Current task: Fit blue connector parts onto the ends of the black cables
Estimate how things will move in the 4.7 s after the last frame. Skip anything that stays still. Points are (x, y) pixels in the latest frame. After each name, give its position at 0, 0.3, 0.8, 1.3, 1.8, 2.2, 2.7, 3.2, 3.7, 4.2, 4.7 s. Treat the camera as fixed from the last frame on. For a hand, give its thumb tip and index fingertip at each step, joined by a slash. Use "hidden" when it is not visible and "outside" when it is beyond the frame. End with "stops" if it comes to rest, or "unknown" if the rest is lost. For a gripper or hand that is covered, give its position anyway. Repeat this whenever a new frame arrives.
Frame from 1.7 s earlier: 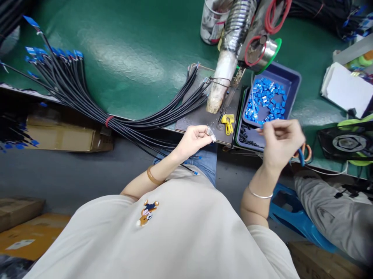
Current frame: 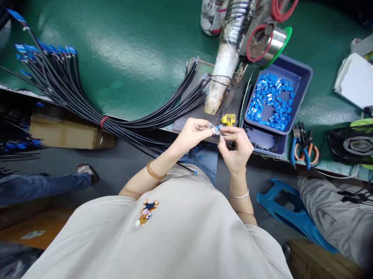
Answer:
left hand: (219, 132)/(212, 138) (219, 130)/(214, 135) (217, 132)/(211, 135) stops

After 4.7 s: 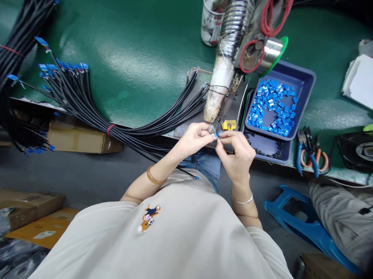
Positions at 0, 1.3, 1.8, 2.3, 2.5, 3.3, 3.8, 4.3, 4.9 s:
black cable: (211, 133) (212, 167) (202, 151) (202, 149) (201, 149) (201, 148) (200, 143) (202, 137) (203, 139)
blue connector: (217, 135) (223, 170) (214, 147) (220, 149) (219, 149) (218, 146) (217, 143) (218, 136) (219, 137)
thin solder wire: (242, 101) (244, 118) (241, 120) (238, 114) (238, 113) (238, 112) (238, 114) (241, 106) (242, 107)
left hand: (218, 139)/(211, 140) (214, 171)/(205, 176) (208, 159)/(203, 162) (214, 153)/(214, 153) (214, 153)/(215, 153) (214, 150)/(211, 153) (215, 146)/(213, 145) (215, 137)/(214, 139) (215, 139)/(215, 141)
right hand: (220, 141)/(219, 146) (246, 150)/(251, 153) (235, 153)/(238, 155) (223, 146)/(227, 149) (221, 146)/(225, 149) (217, 149)/(218, 153) (235, 148)/(237, 145) (220, 143)/(219, 146) (220, 145)/(219, 147)

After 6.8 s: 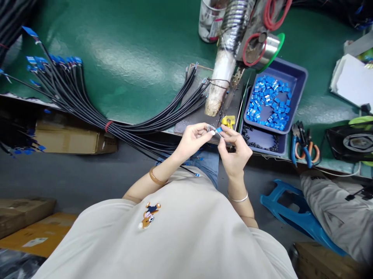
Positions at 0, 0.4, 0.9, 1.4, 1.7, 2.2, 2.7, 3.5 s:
left hand: (219, 133)/(215, 134) (220, 130)/(215, 131) (219, 134)/(215, 135) (215, 134)/(212, 139) (214, 134)/(213, 138) (214, 131)/(214, 133) (216, 132)/(212, 134) (211, 134)/(211, 137)

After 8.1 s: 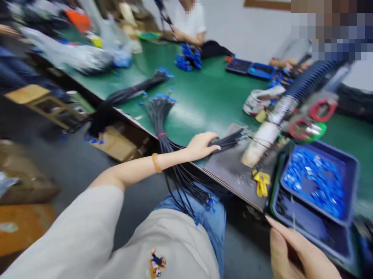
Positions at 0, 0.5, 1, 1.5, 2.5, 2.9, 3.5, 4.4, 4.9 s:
black cable: hidden hidden (227, 113) (230, 192) (232, 189) (244, 194) (226, 191) (236, 187) (240, 207)
thin solder wire: (293, 211) (294, 206) (299, 209) (306, 211) (278, 178) (278, 179) (276, 186) (273, 180) (279, 191)
left hand: (222, 149)/(221, 142) (224, 160)/(222, 160) (225, 130)/(223, 132) (240, 197)/(236, 200) (247, 195)/(241, 197) (245, 195)/(247, 196) (233, 185)/(235, 196) (243, 192)/(237, 192) (244, 216)/(240, 216)
right hand: (272, 242)/(276, 235) (267, 220)/(266, 212) (278, 227)/(279, 221) (304, 245)/(307, 236) (251, 193)/(247, 191) (252, 195)/(249, 196) (272, 210)/(268, 202) (254, 199)/(252, 195) (269, 213)/(265, 218)

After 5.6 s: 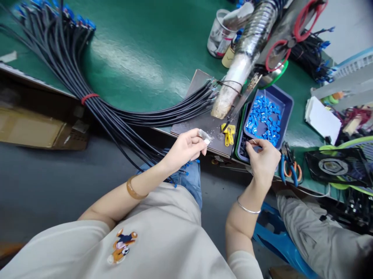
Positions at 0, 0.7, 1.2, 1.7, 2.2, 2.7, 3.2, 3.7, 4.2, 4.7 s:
black cable: (205, 140) (214, 146) (214, 146) (211, 150) (210, 146) (211, 149) (211, 149) (211, 152) stops
small black connector part: (247, 143) (221, 148) (222, 149) (219, 152) (232, 154) (216, 152) (218, 150) (216, 154) stops
thin solder wire: (266, 115) (241, 127) (241, 127) (239, 130) (241, 133) (236, 132) (236, 131) (234, 133) (232, 138) (233, 139)
left hand: (213, 141)/(208, 142) (224, 152)/(215, 152) (222, 151)/(216, 152) (216, 157)/(213, 153) (218, 149)/(211, 149) (215, 154)/(211, 152) (215, 154)/(211, 151) (219, 157)/(211, 156) stops
right hand: (249, 142)/(248, 144) (222, 147)/(219, 147) (224, 147)/(220, 147) (220, 150)/(218, 156) (236, 153)/(232, 151) (218, 151)/(217, 154) (221, 150)/(218, 149) (217, 153)/(215, 155) stops

